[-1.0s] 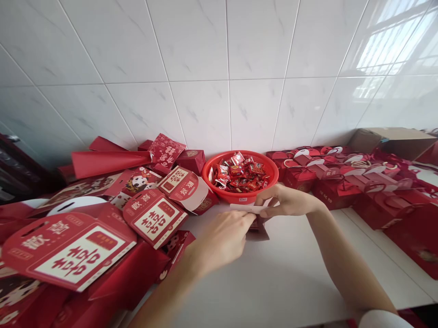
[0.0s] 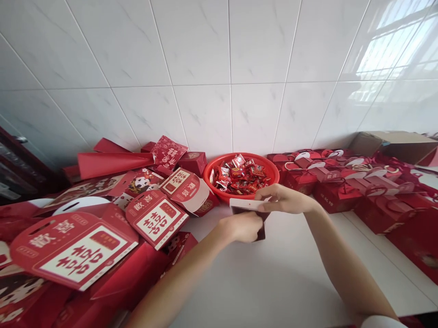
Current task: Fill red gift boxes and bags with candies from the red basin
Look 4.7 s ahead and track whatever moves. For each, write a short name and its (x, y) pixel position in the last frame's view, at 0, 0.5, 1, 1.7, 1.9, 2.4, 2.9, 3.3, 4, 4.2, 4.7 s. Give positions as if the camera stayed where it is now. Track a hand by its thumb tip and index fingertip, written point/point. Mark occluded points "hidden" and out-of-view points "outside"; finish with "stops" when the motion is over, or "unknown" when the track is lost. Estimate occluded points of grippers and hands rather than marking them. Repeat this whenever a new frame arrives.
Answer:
red floral gift bag: (253, 220) (248, 226) (246, 220) (247, 223) (252, 225) (249, 223) (248, 229) (250, 229) (379, 230) (383, 231) (383, 231)
small red double-happiness gift box: (185, 190) (185, 190) (185, 190) (185, 190) (185, 190) (185, 190) (185, 190) (185, 190) (185, 190) (185, 190) (204, 175)
left hand: (253, 234)/(256, 239) (240, 222)/(249, 201) (239, 215)/(233, 189) (237, 216)/(244, 207) (246, 243)/(252, 209) (240, 218)/(239, 197) (236, 212)/(238, 208) (235, 214)/(241, 212) (225, 219)/(233, 222) stops
right hand: (256, 209)/(260, 212) (255, 204)/(255, 209) (254, 200)/(252, 198) (263, 216)/(256, 216) (267, 222)/(271, 229) (260, 211)/(256, 206) (260, 204)/(251, 206) (261, 207)/(257, 210) (393, 207)/(392, 190) (309, 178)/(304, 171) (227, 164)/(221, 162)

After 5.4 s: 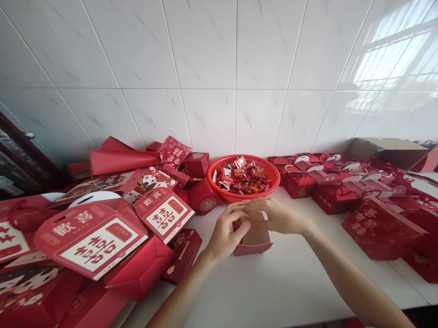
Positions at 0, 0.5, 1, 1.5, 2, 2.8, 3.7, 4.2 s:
handful of wrapped candies: hidden hidden hidden (252, 175) (244, 169) (235, 172) (236, 173) (239, 170)
left hand: (249, 221)/(253, 220) (227, 230)/(238, 205) (235, 213)/(239, 205) (237, 194)/(238, 192) (244, 168)/(240, 168) (241, 176)/(237, 168) (240, 176)/(240, 168) (244, 172)/(244, 169)
right hand: (254, 220)/(249, 227) (267, 225)/(255, 211) (263, 188)/(257, 185) (252, 175)/(252, 177) (256, 170)/(253, 168) (254, 166)/(257, 168) (254, 169)/(254, 165) (242, 170)/(240, 169)

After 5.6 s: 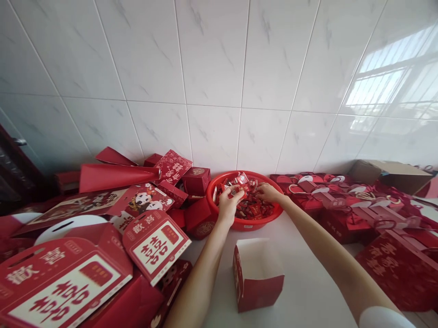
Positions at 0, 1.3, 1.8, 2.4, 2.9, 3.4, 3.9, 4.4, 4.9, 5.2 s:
small red double-happiness gift box: (258, 276) (258, 276) (258, 276) (258, 276) (258, 276) (261, 258) (264, 265) (262, 264) (263, 264) (284, 258)
handful of wrapped candies: (236, 190) (241, 187) (254, 220) (257, 251) (256, 276) (256, 276) hidden hidden hidden hidden
red wrapped candy packet: hidden (265, 233) (256, 284) (256, 284) hidden hidden hidden hidden hidden hidden
left hand: (246, 190)/(239, 187) (251, 189)/(243, 186) (263, 231)/(266, 204) (255, 262)/(280, 246) (248, 257)/(252, 258) (247, 241)/(255, 236) (257, 248)/(267, 254) (256, 252)/(255, 242) (254, 252)/(261, 244) (267, 255)/(274, 235)
right hand: (255, 195)/(254, 196) (263, 238)/(258, 227) (267, 225)/(264, 214) (267, 250)/(271, 245) (274, 250)/(277, 243) (276, 240)/(262, 226) (266, 238)/(262, 224) (276, 242)/(268, 243) (260, 271)/(257, 240) (278, 261)/(277, 239)

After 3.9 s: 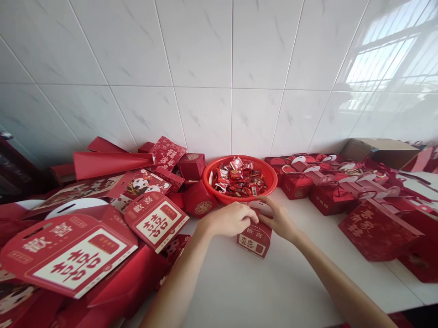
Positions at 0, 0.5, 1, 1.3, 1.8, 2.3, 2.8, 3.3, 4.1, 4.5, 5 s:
small red double-happiness gift box: (255, 234) (253, 233) (254, 233) (272, 226) (309, 198) (306, 199) (301, 199) (304, 200) (311, 198) stops
small red double-happiness gift box: (156, 220) (156, 220) (156, 220) (156, 220) (156, 220) (156, 220) (156, 220) (156, 220) (156, 220) (161, 224) (237, 230)
left hand: (249, 220)/(258, 225) (249, 224)/(248, 216) (247, 224)/(254, 218) (258, 225)/(265, 210) (263, 238)/(268, 224) (262, 240)/(268, 227) (263, 243)/(269, 229) (262, 245)/(267, 229) (298, 304)/(310, 273) (292, 298)/(310, 292) (247, 199)/(256, 200)
right hand: (257, 213)/(254, 201) (266, 215)/(259, 216) (252, 239)/(250, 214) (268, 231)/(268, 212) (302, 193)/(312, 189) (306, 201)/(303, 192) (313, 200)/(309, 188) (302, 200)/(307, 192) (222, 206)/(219, 196) (149, 202)/(154, 197) (251, 219)/(257, 217)

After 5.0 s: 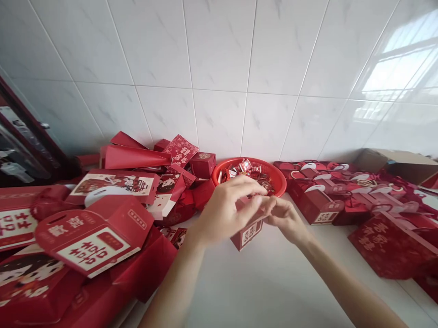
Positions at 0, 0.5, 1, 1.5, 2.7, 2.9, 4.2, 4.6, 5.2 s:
small red double-happiness gift box: (248, 228) (250, 238) (253, 238) (244, 230) stops
handful of wrapped candies: hidden hidden hidden hidden hidden hidden (232, 169) (241, 172) (239, 172)
left hand: (261, 198)/(270, 200) (256, 212)/(258, 219) (258, 214)/(257, 208) (221, 220)/(236, 208) (245, 189)/(250, 188) (245, 188)/(250, 188) (239, 170)/(237, 177) (243, 173)/(242, 176) (247, 172)/(243, 175)
right hand: (262, 219)/(267, 218) (256, 246)/(252, 238) (270, 227)/(263, 225) (264, 230)/(262, 232) (252, 171)/(251, 166) unknown

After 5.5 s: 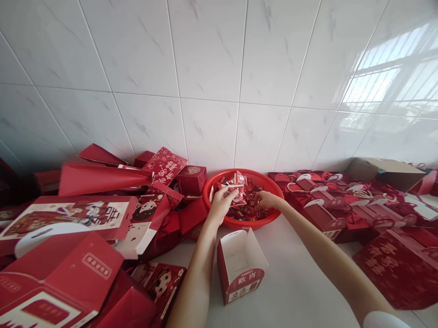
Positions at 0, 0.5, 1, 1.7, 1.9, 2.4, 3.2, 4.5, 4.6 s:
handful of wrapped candies: (233, 190) (234, 189) (234, 189) (234, 189) (233, 189) (233, 188) (221, 188) hidden hidden
red wrapped candy: hidden hidden hidden hidden hidden (256, 196) (235, 277) hidden hidden
left hand: (241, 190)/(238, 193) (242, 190)/(239, 191) (242, 190)/(239, 191) (242, 191)/(239, 191) (242, 191)/(239, 192) (241, 189)/(238, 188) (229, 185)/(227, 179) (240, 252)/(243, 232) (243, 249)/(242, 228)
right hand: (255, 211)/(255, 205) (258, 201)/(249, 194) (253, 209)/(248, 204) (253, 208)/(251, 208) (255, 214)/(251, 211) (254, 196)/(250, 191) (237, 213)/(239, 215) (248, 274)/(243, 273) (245, 285)/(239, 283)

